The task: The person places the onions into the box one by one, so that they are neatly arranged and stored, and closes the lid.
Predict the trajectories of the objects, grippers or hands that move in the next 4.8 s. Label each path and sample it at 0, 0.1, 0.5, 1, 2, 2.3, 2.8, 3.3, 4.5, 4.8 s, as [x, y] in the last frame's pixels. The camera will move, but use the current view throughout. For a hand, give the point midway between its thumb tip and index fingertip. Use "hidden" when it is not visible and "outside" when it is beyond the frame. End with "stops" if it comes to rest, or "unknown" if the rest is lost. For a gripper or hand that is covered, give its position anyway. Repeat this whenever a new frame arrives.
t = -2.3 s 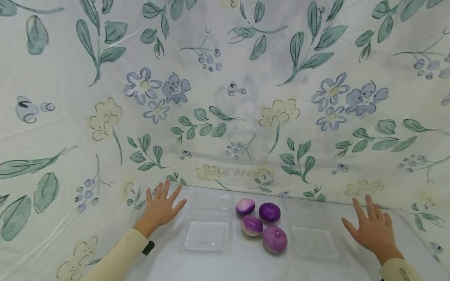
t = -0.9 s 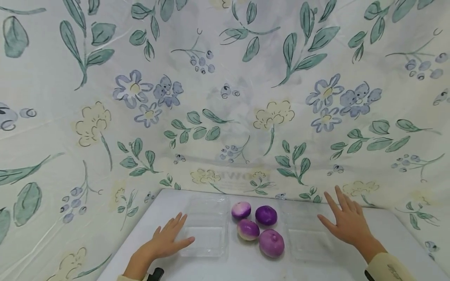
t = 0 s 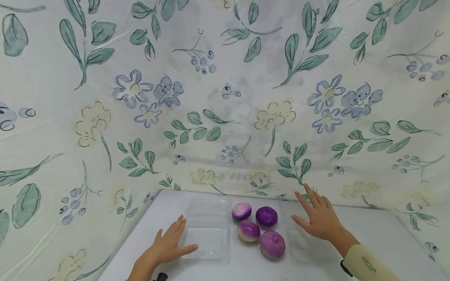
right hand: [282, 203] [280, 204] [272, 205] [263, 205] [243, 213] [238, 215] [233, 217] [231, 224] [227, 237] [226, 237]

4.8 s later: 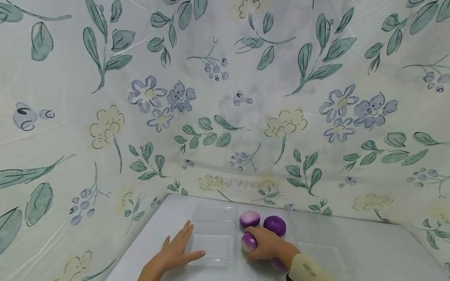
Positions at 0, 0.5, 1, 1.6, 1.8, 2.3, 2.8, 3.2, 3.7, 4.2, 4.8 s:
purple onion with a cream patch: [250, 242] [249, 236] [247, 230] [237, 221] [233, 221] [220, 222] [208, 228] [205, 233] [203, 235] stops
right hand: [233, 244] [233, 239] [228, 231] [220, 224] [215, 224] [204, 222] [190, 230] [188, 233] stops

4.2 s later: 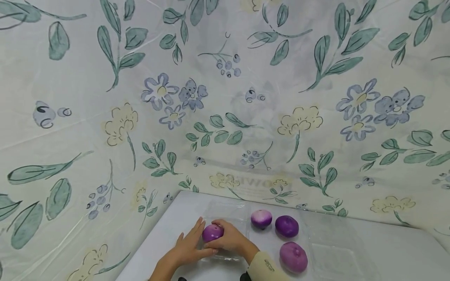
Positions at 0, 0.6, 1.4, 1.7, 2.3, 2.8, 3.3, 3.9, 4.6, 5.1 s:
right hand: [198, 233] [199, 233] [199, 233] [199, 233] [199, 231] [202, 230] [202, 228] [209, 221] [228, 205] [239, 202]

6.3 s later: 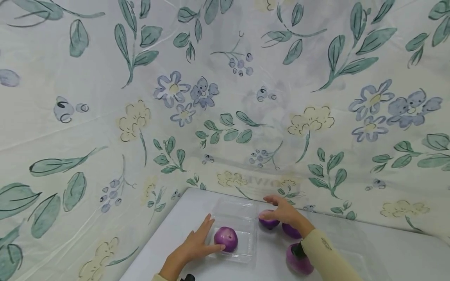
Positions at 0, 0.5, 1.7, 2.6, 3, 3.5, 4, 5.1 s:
purple onion with a pale top: [269, 220] [268, 220] [265, 228] [275, 222] [268, 223] [260, 225] [254, 226] [244, 233]
right hand: [249, 206] [250, 211] [250, 230] [255, 222] [248, 223] [240, 224] [235, 223] [227, 231]

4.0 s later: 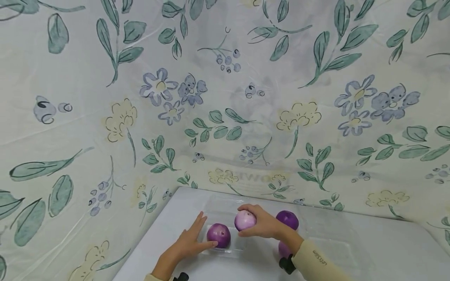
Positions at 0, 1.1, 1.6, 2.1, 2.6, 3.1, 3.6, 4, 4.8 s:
purple onion with a pale top: [245, 222] [236, 229] [233, 232] [231, 231] [231, 233] [234, 236] stops
right hand: [227, 220] [219, 228] [216, 230] [214, 229] [215, 230] [218, 222] [229, 205] [233, 204] [238, 208]

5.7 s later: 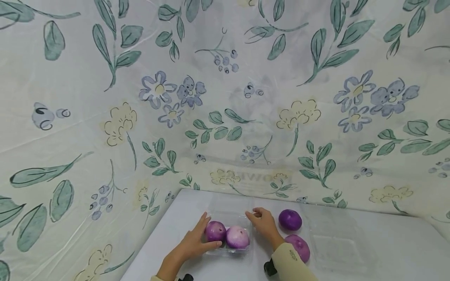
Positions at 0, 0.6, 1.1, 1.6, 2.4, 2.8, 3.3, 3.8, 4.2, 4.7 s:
right hand: [238, 210] [238, 210] [239, 213] [239, 217] [240, 218] [241, 219] [241, 225] [239, 234] stops

